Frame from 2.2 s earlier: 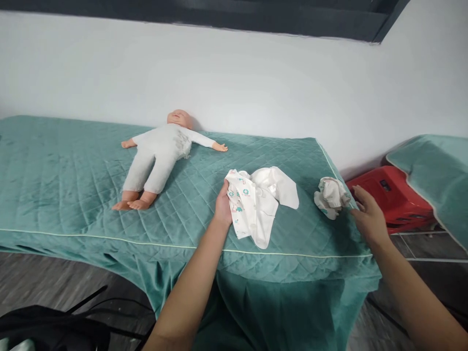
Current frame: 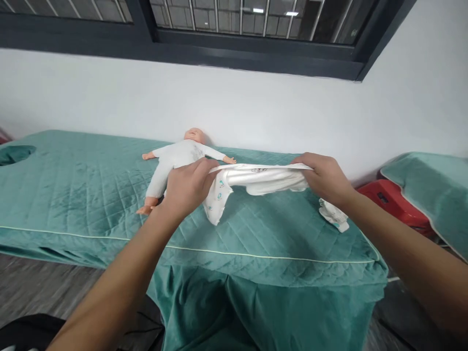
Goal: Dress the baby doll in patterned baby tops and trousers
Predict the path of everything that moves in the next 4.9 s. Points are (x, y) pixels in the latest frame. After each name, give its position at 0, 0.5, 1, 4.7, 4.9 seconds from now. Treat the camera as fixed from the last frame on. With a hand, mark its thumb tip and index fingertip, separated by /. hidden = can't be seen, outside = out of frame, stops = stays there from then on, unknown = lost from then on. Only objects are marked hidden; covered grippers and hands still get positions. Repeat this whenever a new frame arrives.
white patterned baby top: (256, 179) (261, 198) (252, 206) (264, 190) (264, 191)
left hand: (215, 170)/(214, 166) (226, 166)/(226, 164) (244, 186)/(239, 179) unknown
right hand: (304, 170)/(289, 168) (300, 177)/(294, 171) (259, 190)/(265, 180) (299, 179)/(303, 170) (296, 186)/(303, 181)

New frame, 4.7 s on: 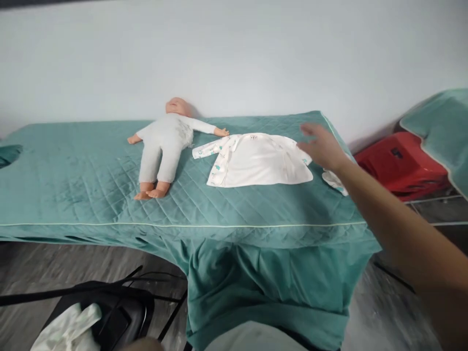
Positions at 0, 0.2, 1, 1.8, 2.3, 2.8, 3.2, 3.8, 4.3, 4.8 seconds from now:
white patterned baby top: (260, 161) (261, 161) (256, 162) (255, 165) (255, 164) (255, 163) (250, 163) (258, 161) (253, 164) (245, 164)
right hand: (298, 144)/(303, 132) (296, 152)/(304, 146) (312, 134)/(318, 132) (305, 141)/(311, 137) (313, 139)/(316, 128) (315, 143)/(317, 132) (250, 152)/(250, 141) (231, 143)/(231, 138) (246, 144)/(244, 137) (234, 141)/(231, 134)

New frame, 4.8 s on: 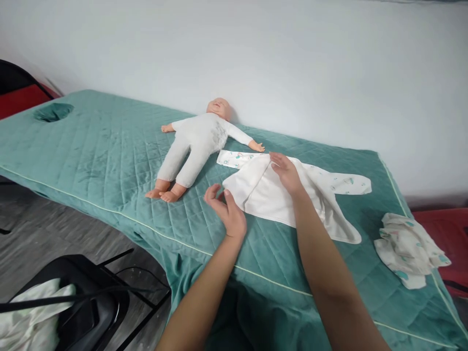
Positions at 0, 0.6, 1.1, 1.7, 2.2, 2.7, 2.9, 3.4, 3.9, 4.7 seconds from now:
left hand: (228, 193)/(221, 186) (271, 206)/(276, 203) (267, 203)/(272, 199) (279, 174)/(272, 162) (273, 170)/(273, 154) (279, 174)/(279, 170) (284, 175)/(284, 169) (286, 176)/(284, 165) (285, 182)/(279, 171) (185, 186)/(193, 174)
right hand: (273, 164)/(272, 155) (296, 183)/(299, 171) (296, 185)/(297, 175) (294, 179)/(306, 171) (303, 180)/(315, 168) (297, 183)/(293, 173) (293, 182)/(294, 171) (289, 181)/(294, 170) (287, 177)/(292, 165) (268, 199)/(269, 178)

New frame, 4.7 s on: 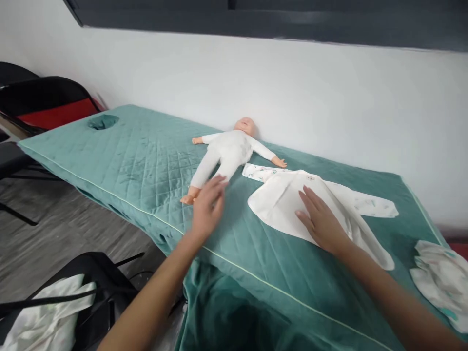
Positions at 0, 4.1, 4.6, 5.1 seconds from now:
white patterned baby top: (303, 205) (290, 210) (284, 213) (287, 206)
baby doll: (229, 151) (229, 151) (318, 202) (323, 205)
left hand: (224, 193)/(231, 183) (284, 177)/(287, 175) (287, 188)/(287, 182) (278, 174)/(278, 176)

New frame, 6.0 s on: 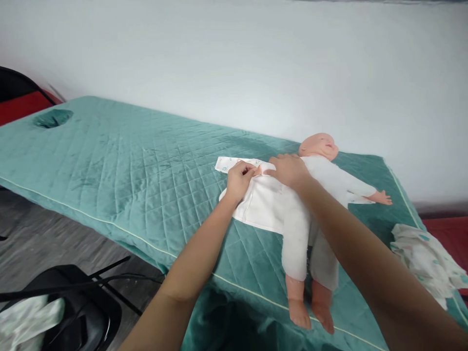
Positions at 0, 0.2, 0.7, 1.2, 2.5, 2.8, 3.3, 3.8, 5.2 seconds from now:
white patterned baby top: (267, 202) (267, 201) (266, 200) (264, 198) (291, 167) (288, 164) (280, 168) (320, 215) hidden
baby doll: (313, 200) (312, 199) (312, 199) (308, 192) (290, 194) (293, 195) (284, 190) (282, 191) (279, 187)
left hand: (253, 170)/(255, 172) (258, 170)/(259, 175) (250, 169)/(251, 170) (256, 179)/(252, 180) (307, 184)/(301, 184) (305, 180)/(306, 175) (339, 180)/(344, 181) (334, 172)/(344, 169) (324, 179)/(324, 181)
right hand: (266, 170)/(271, 166) (266, 170)/(271, 166) (281, 162)/(282, 150) (347, 179)/(346, 176) (314, 181)/(315, 166) (312, 178)/(314, 165) (314, 183)/(304, 174) (326, 190)/(327, 185) unknown

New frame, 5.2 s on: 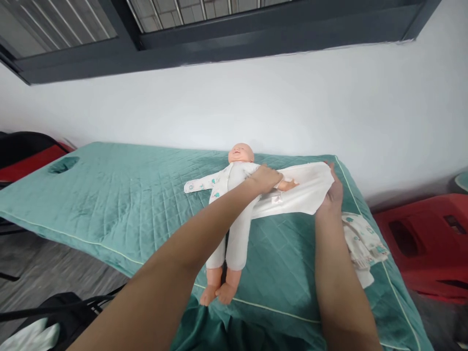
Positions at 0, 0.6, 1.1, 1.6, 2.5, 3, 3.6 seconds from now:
white patterned baby top: hidden (275, 198) (236, 198) (246, 189) (234, 189) (232, 194) (238, 194)
left hand: (271, 183)/(273, 185) (279, 183)/(278, 178) (254, 163)/(256, 163) (251, 167)/(256, 163) (216, 192)/(216, 186) (209, 227)/(212, 220) (212, 220)/(215, 226)

